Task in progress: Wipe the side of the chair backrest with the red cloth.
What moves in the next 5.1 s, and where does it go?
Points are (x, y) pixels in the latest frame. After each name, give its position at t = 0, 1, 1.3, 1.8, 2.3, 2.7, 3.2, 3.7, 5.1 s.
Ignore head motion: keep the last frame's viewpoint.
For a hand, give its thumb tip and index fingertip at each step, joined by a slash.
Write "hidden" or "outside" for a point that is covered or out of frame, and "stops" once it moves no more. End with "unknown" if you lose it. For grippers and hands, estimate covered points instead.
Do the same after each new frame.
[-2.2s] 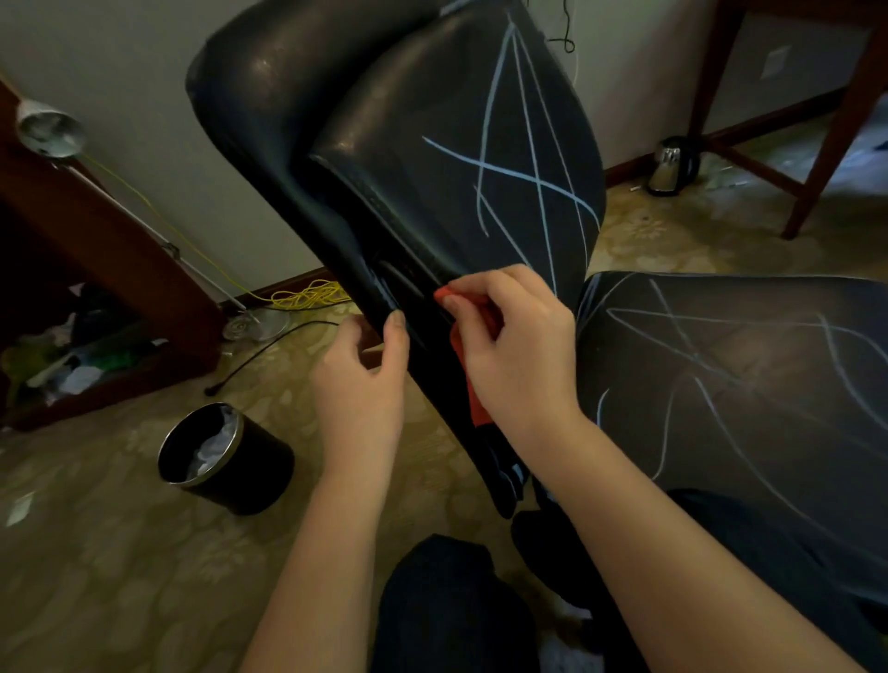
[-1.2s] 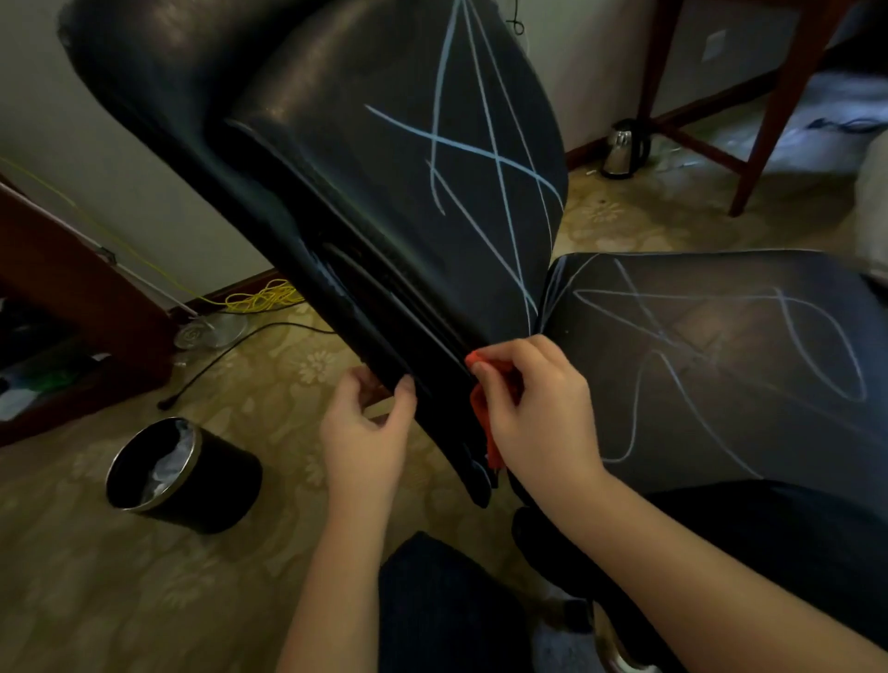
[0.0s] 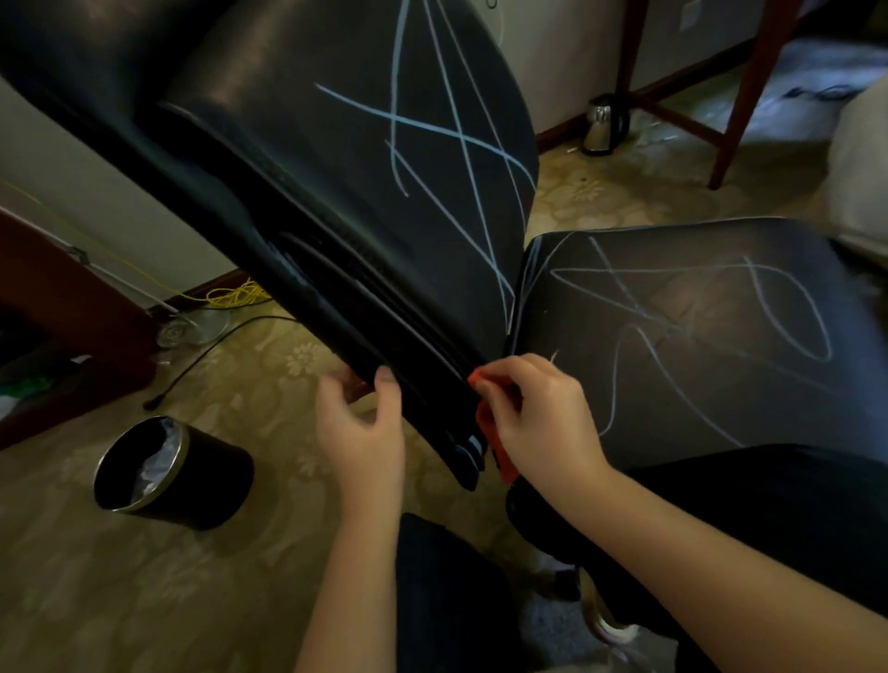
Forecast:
red cloth: (488, 423) (469, 394) (479, 437) (479, 421) (475, 402) (498, 478) (489, 476) (500, 449) (477, 472)
black swivel chair with chalk marks: (493, 271) (497, 292) (496, 301) (497, 298) (498, 299) (500, 311) (505, 312) stops
left hand: (382, 366)/(375, 368) (408, 435)/(418, 420) (410, 431)/(419, 420) (412, 433)/(418, 417) (418, 459)/(422, 420) (425, 472)/(434, 442) (427, 473)/(433, 451) (421, 475)/(432, 449) (416, 473)/(425, 448)
right hand: (484, 378)/(477, 369) (473, 357)/(465, 346) (492, 403)/(487, 395) (488, 391)/(483, 380) (480, 364)/(473, 354) (520, 438)/(510, 432) (501, 449)/(491, 447) (520, 429)/(512, 421) (489, 459)/(479, 449)

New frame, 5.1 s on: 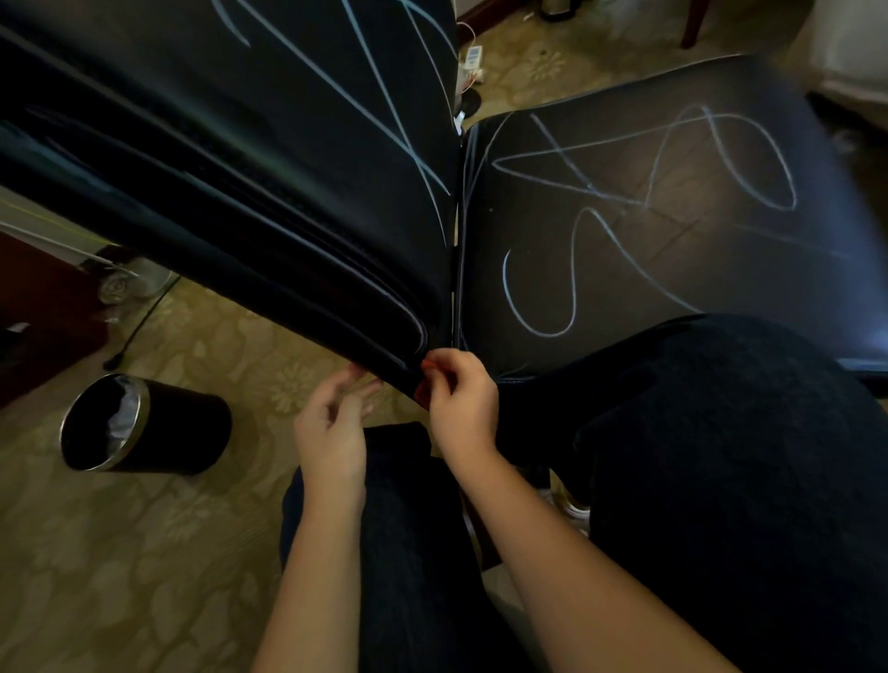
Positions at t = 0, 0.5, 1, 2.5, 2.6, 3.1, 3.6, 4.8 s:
red cloth: (425, 384) (441, 380) (446, 381) (435, 410) (436, 416) (435, 382) (439, 398) (418, 397)
black swivel chair with chalk marks: (437, 201) (437, 202) (434, 209) (432, 216) (432, 212) (433, 216) (433, 222) (426, 221)
left hand: (354, 394)/(360, 367) (355, 398)/(363, 363) (365, 396)/(360, 364) (382, 412)/(387, 377) (384, 413)/(388, 378) (386, 407)/(392, 376) (391, 401)/(392, 377) (389, 400)/(392, 371)
right hand: (436, 369)/(424, 360) (449, 373)/(440, 358) (447, 390)/(439, 373) (443, 411)/(436, 390) (443, 418)/(433, 401) (435, 407)/(437, 363) (447, 405)/(445, 371) (427, 395)/(421, 368)

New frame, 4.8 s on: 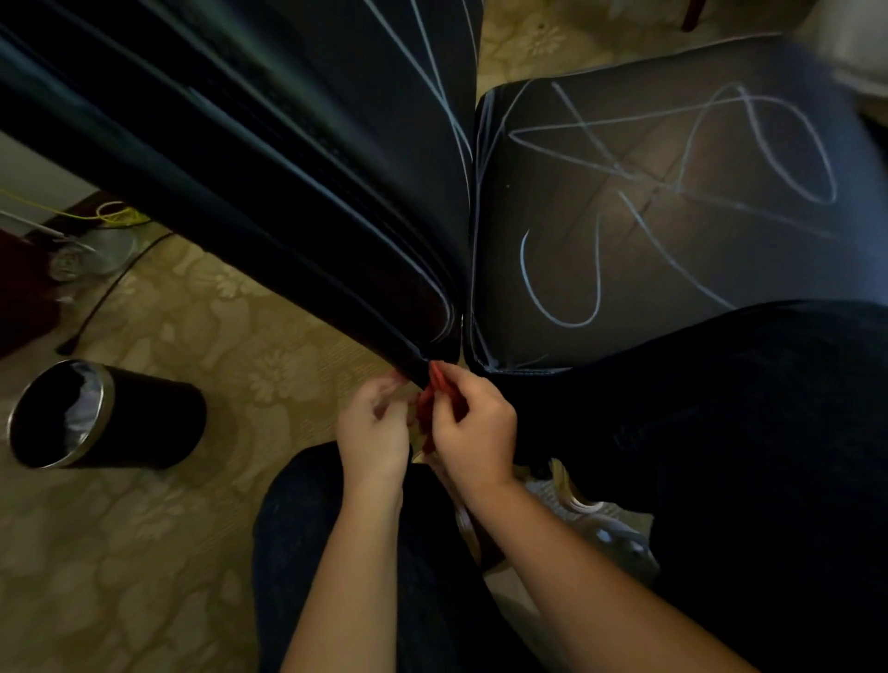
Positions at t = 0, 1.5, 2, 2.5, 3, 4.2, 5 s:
red cloth: (436, 393) (419, 372) (424, 379) (446, 362) (437, 372) (430, 375) (443, 393)
black swivel chair with chalk marks: (451, 194) (447, 172) (448, 175) (448, 177) (449, 181) (450, 177) (444, 168)
left hand: (403, 396)/(409, 364) (401, 395)/(414, 367) (389, 403)/(409, 372) (407, 388)/(408, 366) (410, 373)/(406, 366) (408, 381)/(415, 360) (407, 413)/(392, 358)
right hand: (445, 390)/(439, 360) (423, 373)/(413, 339) (432, 381)/(417, 349) (456, 381)/(449, 344) (448, 383)/(445, 343) (447, 355)/(448, 325) (452, 388)/(446, 351)

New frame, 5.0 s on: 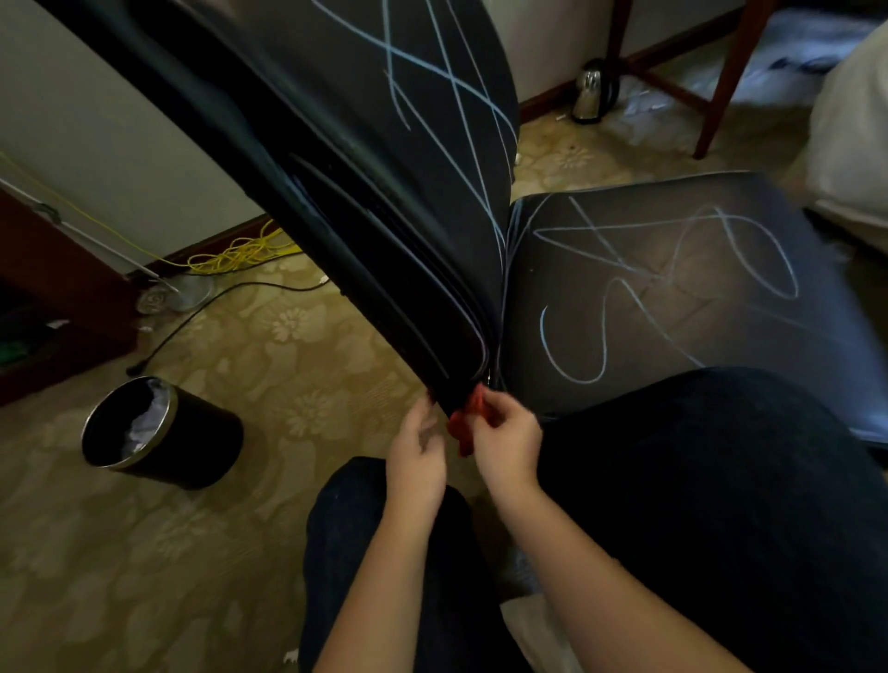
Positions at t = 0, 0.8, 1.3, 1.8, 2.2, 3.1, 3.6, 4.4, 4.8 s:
red cloth: (465, 419) (445, 397) (469, 416) (442, 415) (498, 469) (475, 423) (454, 420) (472, 442) (451, 411)
black swivel chair with chalk marks: (483, 250) (483, 230) (488, 241) (492, 254) (491, 263) (490, 269) (485, 258) (500, 268) (510, 261)
left hand: (435, 430)/(428, 385) (401, 373)/(395, 338) (424, 412)/(417, 365) (415, 410)/(431, 391) (409, 401)/(426, 389) (417, 404)/(429, 389) (427, 415)/(438, 392) (430, 428)/(424, 384) (384, 377)/(373, 334)
right hand: (473, 416)/(470, 385) (455, 398)/(447, 365) (479, 434)/(460, 396) (464, 428)/(451, 397) (502, 472)/(500, 449) (479, 426)/(476, 405) (462, 408)/(456, 384) (485, 418)/(474, 389) (461, 386)/(446, 357)

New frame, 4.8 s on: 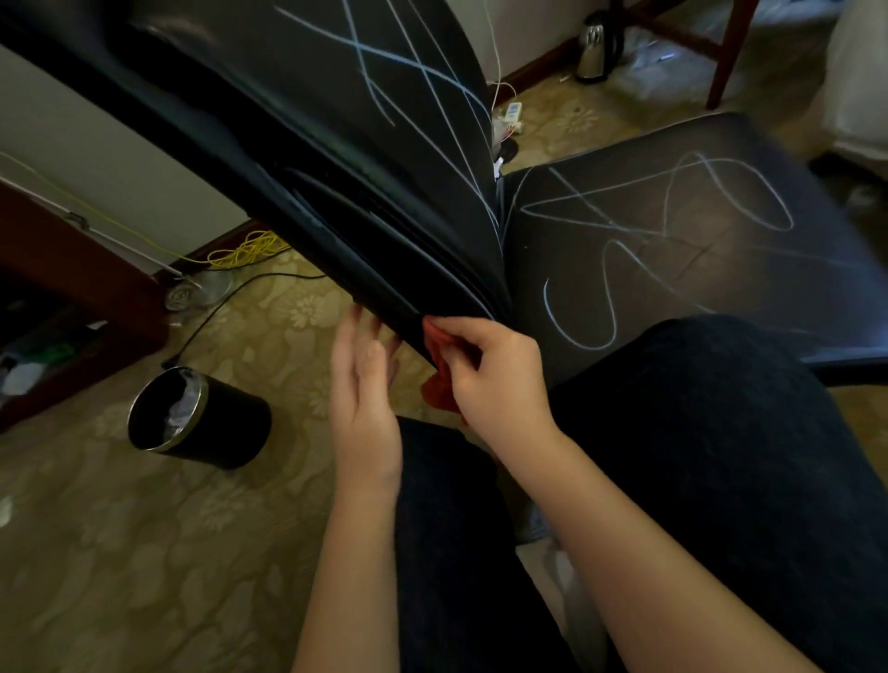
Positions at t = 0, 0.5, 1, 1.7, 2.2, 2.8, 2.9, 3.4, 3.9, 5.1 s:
red cloth: (438, 368) (418, 349) (413, 341) (414, 356) (414, 344) (397, 332) (395, 335) (394, 334) (370, 315) (319, 268)
black swivel chair with chalk marks: (480, 222) (473, 218) (473, 215) (473, 213) (468, 220) (456, 224) (452, 223) (455, 218) (456, 211) (443, 196)
left hand: (371, 338)/(359, 300) (362, 324)/(348, 273) (359, 326)/(355, 276) (357, 325)/(363, 283) (365, 335)/(376, 291) (344, 321)/(369, 283) (337, 321)/(364, 287) (324, 311)/(338, 263) (310, 296)/(336, 259) (248, 260)/(284, 217)
right hand: (447, 344)/(431, 319) (424, 326)/(409, 301) (421, 316)/(405, 286) (433, 330)/(423, 300) (431, 319)/(418, 284) (417, 303)/(402, 273) (419, 306)/(405, 273) (414, 297)/(398, 271) (378, 274)/(367, 240) (325, 213)/(303, 185)

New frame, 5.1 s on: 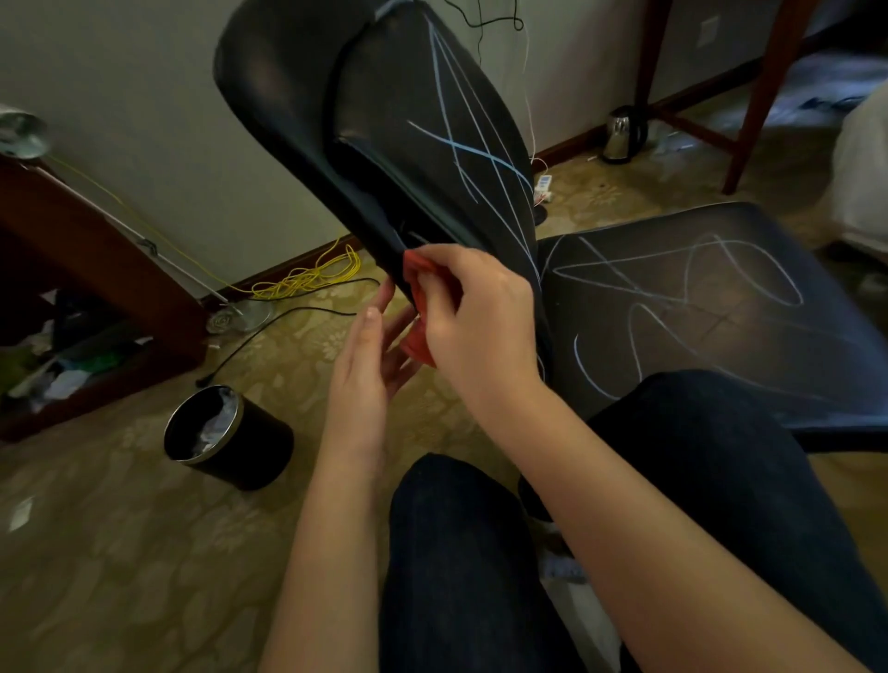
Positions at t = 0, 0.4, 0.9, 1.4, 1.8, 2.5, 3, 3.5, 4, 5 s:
red cloth: (419, 308) (443, 332) (442, 331) (426, 328) (391, 277) (401, 279) (376, 250) (404, 227) (416, 260) (431, 289)
black swivel chair with chalk marks: (520, 264) (514, 260) (509, 252) (508, 257) (519, 249) (503, 244) (505, 244) (552, 263) (547, 255) (555, 240)
left hand: (377, 298)/(396, 269) (326, 270)/(347, 240) (325, 258)/(352, 222) (325, 261)/(352, 227) (331, 262)/(360, 227) (265, 214)/(301, 175) (290, 225)/(306, 182) (309, 228)/(314, 181) (311, 243)/(315, 187) (327, 247)/(318, 195)
right hand: (431, 269)/(417, 248) (451, 296)/(434, 286) (445, 285)/(423, 278) (439, 300)/(426, 275) (404, 229)/(393, 202) (407, 255)/(395, 239) (378, 239)/(375, 223) (391, 155)/(388, 131) (440, 214)/(403, 187) (440, 239)/(449, 235)

